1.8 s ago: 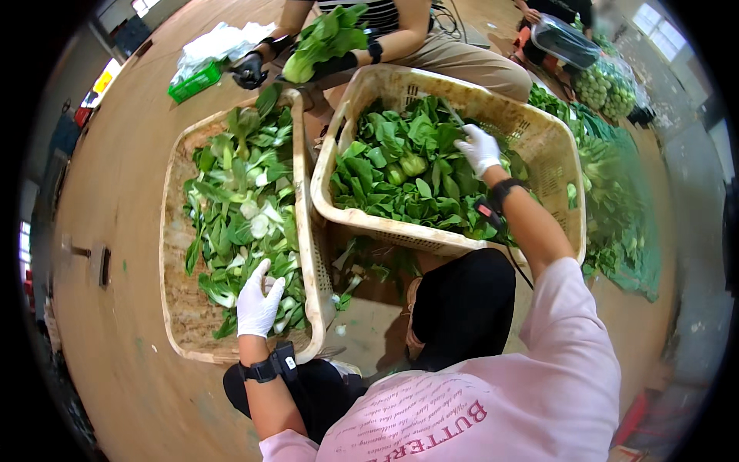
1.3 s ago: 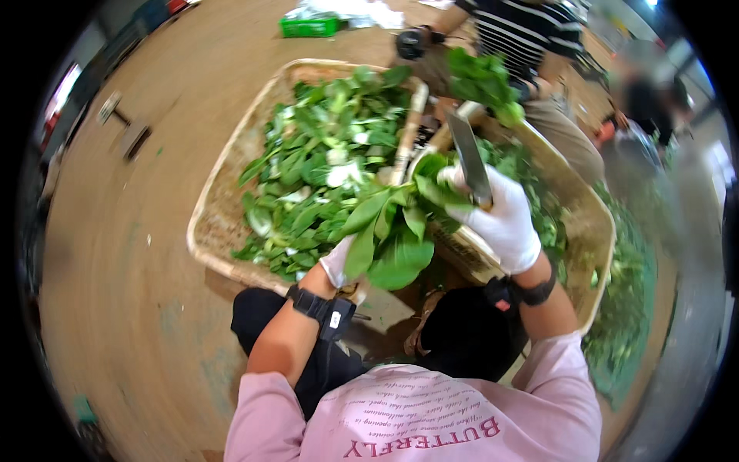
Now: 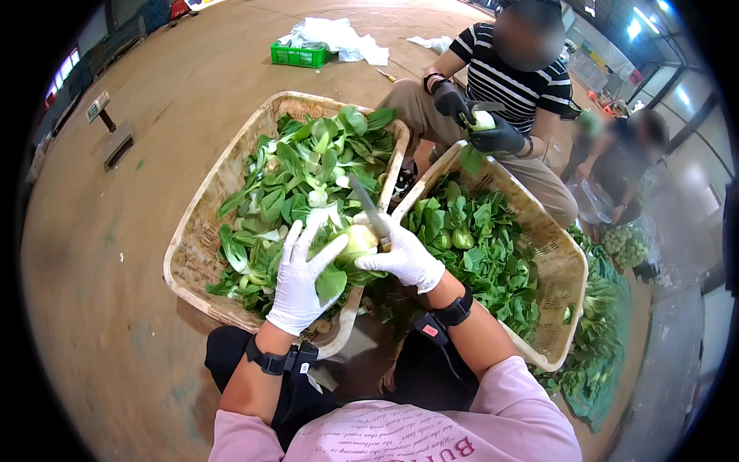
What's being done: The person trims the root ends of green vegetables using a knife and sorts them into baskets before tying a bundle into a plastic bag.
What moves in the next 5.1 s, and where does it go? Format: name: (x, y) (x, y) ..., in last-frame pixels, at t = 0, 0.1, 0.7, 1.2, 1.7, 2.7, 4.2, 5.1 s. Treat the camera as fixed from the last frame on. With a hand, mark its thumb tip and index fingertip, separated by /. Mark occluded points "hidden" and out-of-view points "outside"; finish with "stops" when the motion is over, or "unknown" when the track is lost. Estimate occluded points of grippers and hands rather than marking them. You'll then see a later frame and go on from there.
knife with wooden handle: (371, 211) (378, 206) (340, 251) (350, 227) (330, 263) (373, 229) (308, 264) (367, 228)
bok choy head: (350, 251) (354, 247) (334, 265) (365, 233) (331, 278) (307, 261) (307, 263) (313, 266)
left hand: (340, 283)/(334, 233) (340, 287)/(345, 245) (345, 307)/(314, 236) (335, 288)/(295, 221) (347, 298)/(326, 254) (333, 275)/(305, 231) (327, 277)/(312, 252) (334, 277)/(308, 240)
right hand: (355, 270)/(354, 223) (362, 260)/(365, 216) (340, 296)/(345, 240) (361, 263)/(369, 215) (341, 299)/(344, 243) (375, 246)/(372, 226) (339, 271)/(341, 259) (372, 233)/(372, 229)

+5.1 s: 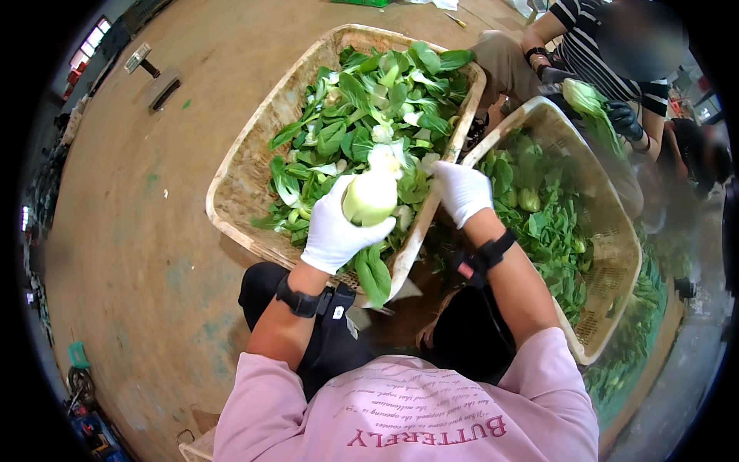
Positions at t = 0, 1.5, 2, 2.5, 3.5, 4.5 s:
knife with wooden handle: (432, 172) (388, 182) (405, 157) (391, 168) (427, 147) (378, 181)
bok choy head: (369, 208) (410, 251) (393, 208) (402, 236) (382, 246) (365, 212)
left hand: (392, 222)/(366, 179) (371, 210)/(365, 204) (389, 218)/(366, 170) (365, 202)/(374, 190) (399, 238)/(405, 206) (387, 208)/(363, 185)
right hand: (436, 178)/(437, 174) (398, 241)/(383, 202) (392, 198)/(401, 171) (396, 232)/(386, 193) (430, 196)/(415, 178) (403, 191)/(407, 186)

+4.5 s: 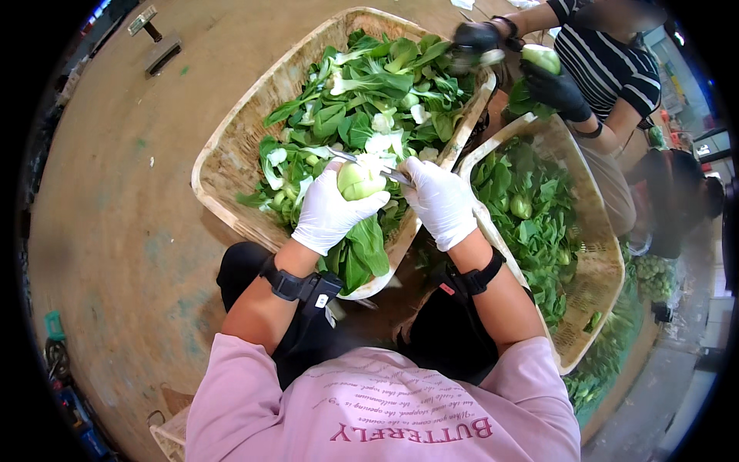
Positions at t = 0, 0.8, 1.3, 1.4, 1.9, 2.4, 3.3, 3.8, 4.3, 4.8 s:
knife with wooden handle: (379, 169) (437, 127) (493, 137) (517, 149) (522, 185) (507, 184) (606, 341) (568, 251) (537, 215) (447, 225)
bok choy head: (361, 199) (351, 177) (395, 139) (422, 139) (444, 172) (440, 181) (621, 301) hidden hidden hidden
left hand: (386, 198)/(363, 170) (374, 191)/(343, 148) (358, 174)/(305, 105) (345, 158)/(288, 106) (391, 189)/(381, 160) (366, 175)/(356, 173) (327, 162)/(331, 159) (346, 173)/(346, 167) (370, 195)/(369, 179) (331, 157)/(389, 158)
right hand: (404, 182)/(408, 177) (429, 162)/(430, 157) (437, 192)/(456, 134) (458, 196)/(479, 138) (501, 198)/(496, 172) (510, 188)/(481, 171) (623, 332)/(624, 334) (557, 269)/(555, 261) (536, 244)/(539, 235) (425, 235)/(438, 211)

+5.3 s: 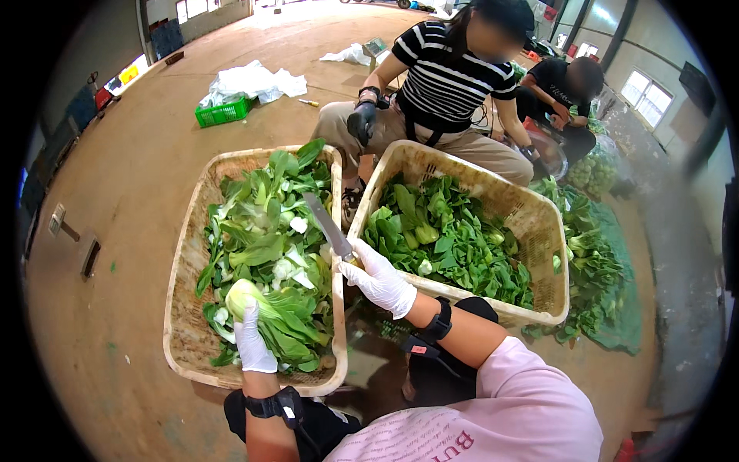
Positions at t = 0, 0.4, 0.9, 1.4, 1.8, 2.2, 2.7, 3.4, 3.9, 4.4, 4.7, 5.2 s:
knife with wooden handle: (333, 233) (325, 257) (311, 323) (299, 298) (316, 256) (325, 257) (314, 267) (322, 273) (335, 356) (311, 256) (292, 289) (313, 212)
bok choy head: (271, 315) (300, 308) (301, 313) (291, 316) (288, 314) (297, 317) (301, 312) (251, 317) (229, 320) (308, 330) stops
left hand: (248, 300)/(249, 289) (318, 317)/(286, 290) (326, 325)/(300, 303) (309, 317)/(289, 305) (274, 302)/(269, 288) (273, 298)/(274, 288) (300, 309)/(270, 299) (249, 299)/(233, 289) (217, 300)/(207, 292) (288, 306)/(300, 289) (312, 313)/(307, 301) (279, 330)/(297, 290)
right hand: (341, 272)/(341, 256) (344, 288)/(337, 275) (331, 313)/(325, 305) (319, 290)/(321, 288) (309, 286)/(305, 277) (317, 272)/(317, 271) (306, 302)/(296, 274) (344, 285)/(345, 273) (354, 353)/(360, 349) (315, 309)/(307, 277) (318, 314)/(303, 289) (312, 247)/(307, 219)

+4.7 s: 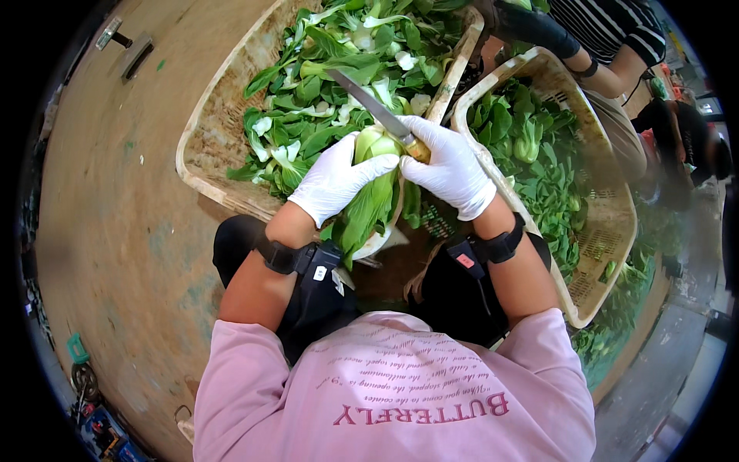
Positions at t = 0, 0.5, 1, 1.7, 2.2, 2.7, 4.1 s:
knife with wooden handle: (381, 115) (457, 45) (454, 73) (420, 87) (435, 87) (469, 70) (422, 103)
bok choy head: (373, 179) (383, 176) (327, 165) (328, 148) (331, 153) (299, 145) (325, 151)
left hand: (395, 156)/(388, 140) (351, 155)/(391, 119) (284, 108)/(340, 88) (263, 117)/(305, 73) (297, 117)/(315, 79) (243, 113)/(270, 76) (282, 100)/(298, 92)
right hand: (399, 160)/(394, 122) (435, 80)/(442, 49) (429, 101)/(420, 100) (397, 148)/(391, 133) (409, 144)/(400, 134) (443, 109)/(447, 77) (410, 150)/(400, 153)

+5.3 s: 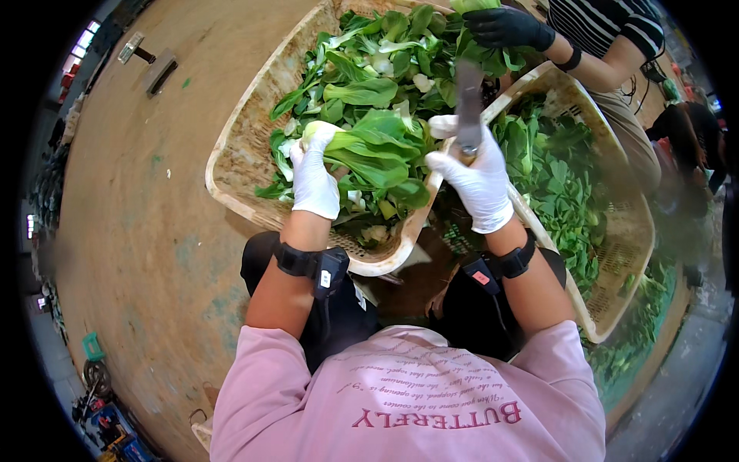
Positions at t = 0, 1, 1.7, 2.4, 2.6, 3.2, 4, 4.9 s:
knife with wooden handle: (469, 115) (619, 206) (571, 206) (519, 122) (508, 137) (488, 127) hidden (452, 116)
bok choy head: (367, 152) (577, 216) hidden hidden hidden hidden hidden hidden
bok choy head: hidden hidden hidden hidden hidden hidden (421, 158) (375, 144)
left hand: (324, 129)/(312, 128) (388, 172)/(391, 126) (390, 162)/(392, 158) (407, 175)/(406, 165) (413, 178)/(412, 168) (413, 178)/(410, 166) (365, 136)/(428, 133) (407, 176)/(365, 113)
right hand: (429, 153)/(441, 126) (585, 227)/(593, 191) (566, 230)/(567, 219) (520, 145)/(524, 137) (517, 155)/(515, 128) (489, 153)/(495, 140) (468, 198)/(471, 169) (460, 161)/(453, 117)

